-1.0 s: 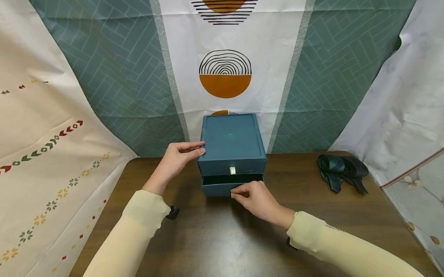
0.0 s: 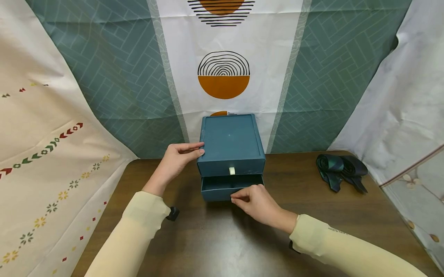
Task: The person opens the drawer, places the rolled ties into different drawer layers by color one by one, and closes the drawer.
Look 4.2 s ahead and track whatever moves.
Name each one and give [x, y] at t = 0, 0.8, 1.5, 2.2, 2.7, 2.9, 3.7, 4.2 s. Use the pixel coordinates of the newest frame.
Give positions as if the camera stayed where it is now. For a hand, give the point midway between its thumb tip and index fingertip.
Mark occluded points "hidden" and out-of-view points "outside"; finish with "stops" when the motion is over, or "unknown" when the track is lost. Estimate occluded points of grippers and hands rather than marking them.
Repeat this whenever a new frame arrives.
right hand: [229, 201] [229, 204] [230, 208] [229, 212] [230, 214] [230, 214] [283, 133] [325, 142]

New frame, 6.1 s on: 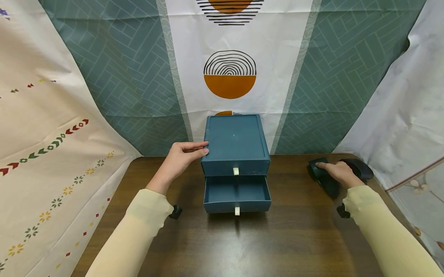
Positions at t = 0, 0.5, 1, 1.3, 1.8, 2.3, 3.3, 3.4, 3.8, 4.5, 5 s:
rolled green and navy striped tie: hidden [316, 171] [314, 168] [308, 160] [295, 142] [287, 138] [252, 174] [249, 178] [247, 181] [246, 183] [240, 185]

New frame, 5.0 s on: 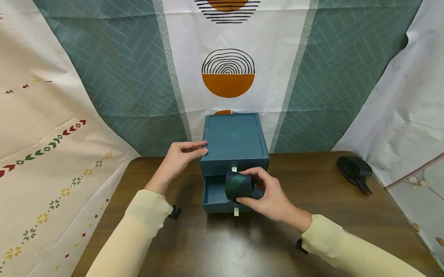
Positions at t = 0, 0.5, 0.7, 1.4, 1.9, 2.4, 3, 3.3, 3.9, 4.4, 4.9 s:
right hand: [238, 188] [235, 188] [235, 188] [240, 198] [242, 192] [245, 191] [245, 185] [243, 199] [237, 217] [233, 216] [232, 214]

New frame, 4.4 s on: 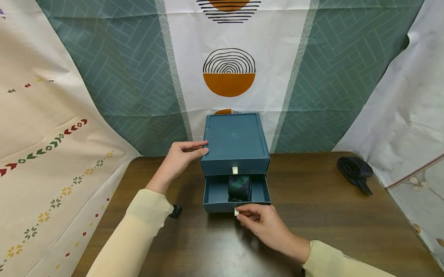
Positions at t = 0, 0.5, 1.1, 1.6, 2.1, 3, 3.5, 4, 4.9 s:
blue plastic drawer with cream pull tab: [237, 202] [237, 201] [236, 199] [236, 198] [236, 197] [236, 194] [236, 190] [236, 186] [235, 181]
right hand: [234, 215] [233, 213] [233, 211] [233, 210] [233, 209] [233, 205] [233, 201] [233, 195] [234, 184]

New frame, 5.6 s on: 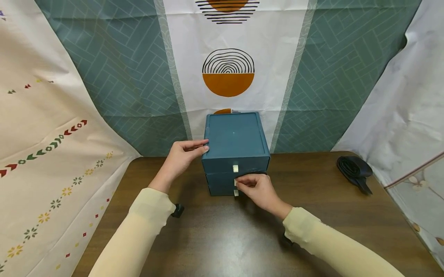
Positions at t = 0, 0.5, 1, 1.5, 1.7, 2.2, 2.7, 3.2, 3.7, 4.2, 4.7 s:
right hand: [234, 184] [237, 195] [234, 193] [234, 193] [233, 194] [232, 194] [232, 195] [232, 197] [232, 201] [232, 204] [232, 206]

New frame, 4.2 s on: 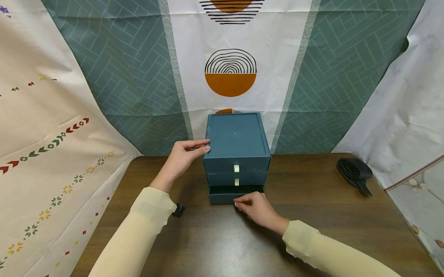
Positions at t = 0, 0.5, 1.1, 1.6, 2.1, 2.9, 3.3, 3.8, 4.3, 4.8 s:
blue plastic drawer with cream pull tab: [237, 195] [236, 197] [236, 199] [236, 200] [236, 200] [236, 202] [236, 204] stops
right hand: [233, 204] [233, 206] [233, 210] [233, 212] [233, 213] [232, 216] [233, 218] [232, 221] [232, 221] [240, 208]

